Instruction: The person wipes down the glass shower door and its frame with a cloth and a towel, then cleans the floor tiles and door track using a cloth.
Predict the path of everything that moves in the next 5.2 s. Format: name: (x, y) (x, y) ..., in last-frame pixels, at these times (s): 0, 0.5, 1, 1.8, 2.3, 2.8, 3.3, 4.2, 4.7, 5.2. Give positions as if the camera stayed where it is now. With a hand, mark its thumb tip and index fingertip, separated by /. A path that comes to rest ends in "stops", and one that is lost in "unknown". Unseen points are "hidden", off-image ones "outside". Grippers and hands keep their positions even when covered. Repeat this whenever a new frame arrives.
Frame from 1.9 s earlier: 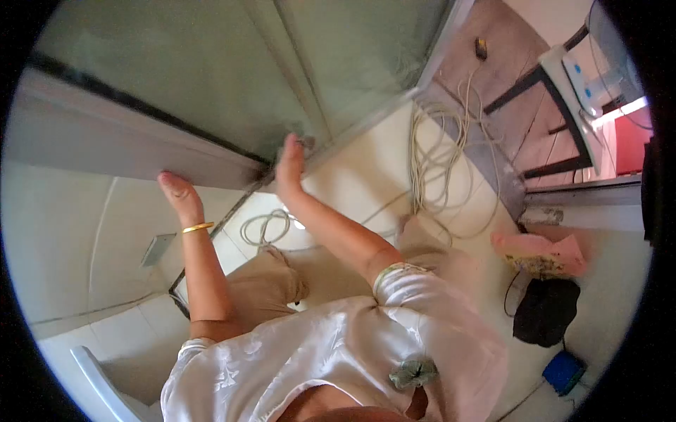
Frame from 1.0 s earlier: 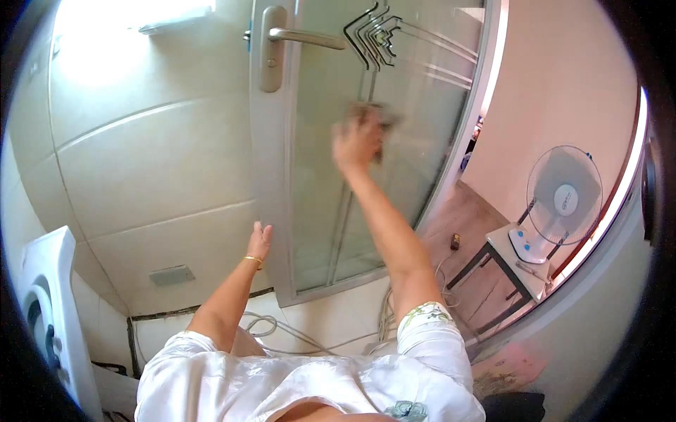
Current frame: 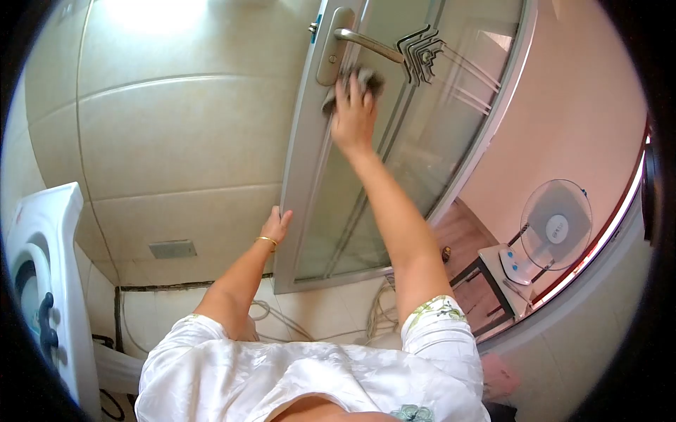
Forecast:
small gray cleaning cloth: (355, 88) (315, 247) (284, 255) (288, 221) (249, 266) (232, 380) (125, 381) (115, 343) (155, 380) (153, 344)
olive-green towel: hidden hidden hidden (403, 209) (342, 301) outside outside (269, 404) (325, 397) outside
left hand: (291, 211)/(281, 212) (304, 238)/(316, 240) (284, 241)/(290, 232) (321, 222)/(316, 191) (280, 259)/(285, 244) outside outside (231, 415)/(276, 414) (231, 421)/(279, 415) outside/(313, 421)
right hand: (339, 109)/(338, 82) (323, 242)/(322, 215) (360, 385)/(359, 380) (442, 146)/(433, 128) (392, 328)/(382, 311) outside outside outside outside outside

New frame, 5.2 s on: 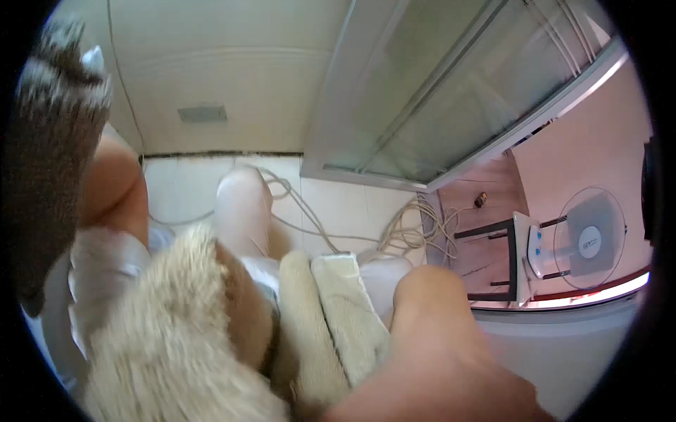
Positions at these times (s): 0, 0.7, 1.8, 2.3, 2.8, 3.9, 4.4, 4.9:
small gray cleaning cloth: (53, 158) (59, 137) hidden (308, 1) (119, 116) (433, 241) (476, 309) (421, 313)
olive-green towel: (232, 338) (412, 337) outside (417, 8) (359, 52) stops
left hand: (168, 350)/(229, 359) (142, 352)/(137, 277) unknown
right hand: outside (440, 360)/(488, 287) unknown

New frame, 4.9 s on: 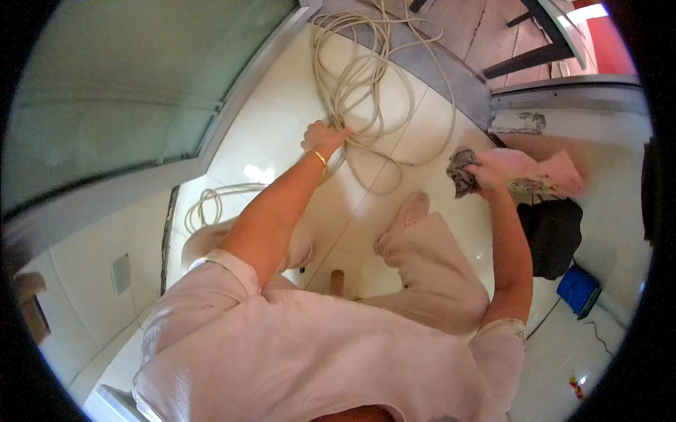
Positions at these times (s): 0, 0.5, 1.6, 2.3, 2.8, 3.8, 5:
small gray cleaning cloth: (463, 172) (439, 152) (324, 108) (421, 90) (339, 29) (405, 30) (372, 133)
coiled beige cable: (357, 74) (356, 63) outside (326, 30) outside outside (334, 31)
left hand: (348, 133)/(322, 128) (338, 111)/(322, 106) (315, 52)/(315, 24) (361, 76)/(358, 72) (277, 14)/(275, 10) (302, 36)/(303, 30) (343, 69)/(346, 45)
right hand: (462, 167)/(458, 160) (441, 148)/(438, 146) (324, 111)/(320, 105) (410, 103)/(420, 89) (325, 43)/(323, 26) (402, 37)/(410, 26) (383, 143)/(376, 131)

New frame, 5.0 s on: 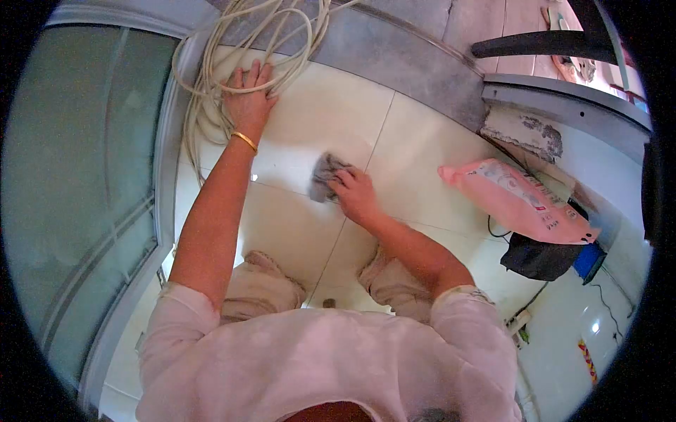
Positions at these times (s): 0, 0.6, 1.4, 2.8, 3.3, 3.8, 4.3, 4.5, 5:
small gray cleaning cloth: (328, 176) (458, 146) (408, 161) (491, 91) (622, 127) (539, 106) (529, 82) (563, 78) (524, 84)
coiled beige cable: (238, 63) (259, 48) stops
left hand: (272, 100)/(267, 67) (278, 180)/(271, 146) (272, 203)/(273, 178) (329, 203)/(337, 158) stops
right hand: (344, 187)/(332, 174) (437, 147)/(447, 142) (393, 179)/(400, 168) (484, 106)/(489, 104) (615, 138)/(632, 131) (547, 108)/(552, 100) (520, 90)/(527, 84) (553, 86)/(559, 85) (519, 85)/(524, 87)

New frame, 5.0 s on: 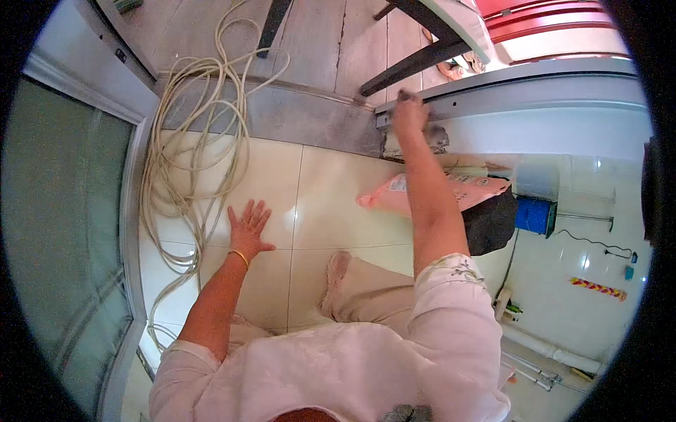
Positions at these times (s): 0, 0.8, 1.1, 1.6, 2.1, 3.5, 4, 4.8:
small gray cleaning cloth: (406, 102) (483, 120) (481, 134) (477, 159) (443, 136) (421, 115) (423, 113) (418, 95)
right hand: (401, 106)/(407, 105) (494, 130)/(490, 107) (494, 134)/(485, 121) (489, 146)/(478, 138) (463, 141)/(455, 126) (446, 125)/(439, 108) (447, 124)/(441, 107) (505, 98)/(508, 83)

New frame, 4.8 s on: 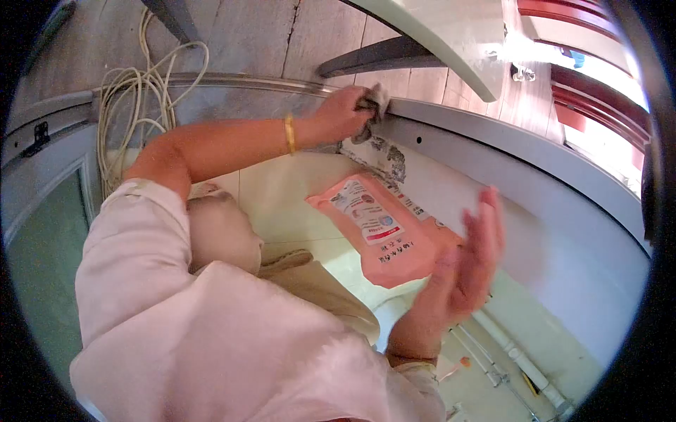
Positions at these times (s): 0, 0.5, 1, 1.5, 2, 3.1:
small gray cleaning cloth: (372, 110) (417, 113) (387, 112) (558, 156) (601, 198) (438, 121)
left hand: (369, 113)/(366, 100) (401, 127)/(407, 112) (375, 127)/(375, 117) (512, 176)/(557, 160) (571, 209)/(599, 205) (412, 142)/(434, 119)
right hand: (454, 244)/(487, 205) (571, 277)/(594, 257) (558, 260)/(579, 241) (556, 276)/(575, 262) (556, 280)/(576, 267) (560, 275)/(577, 261)

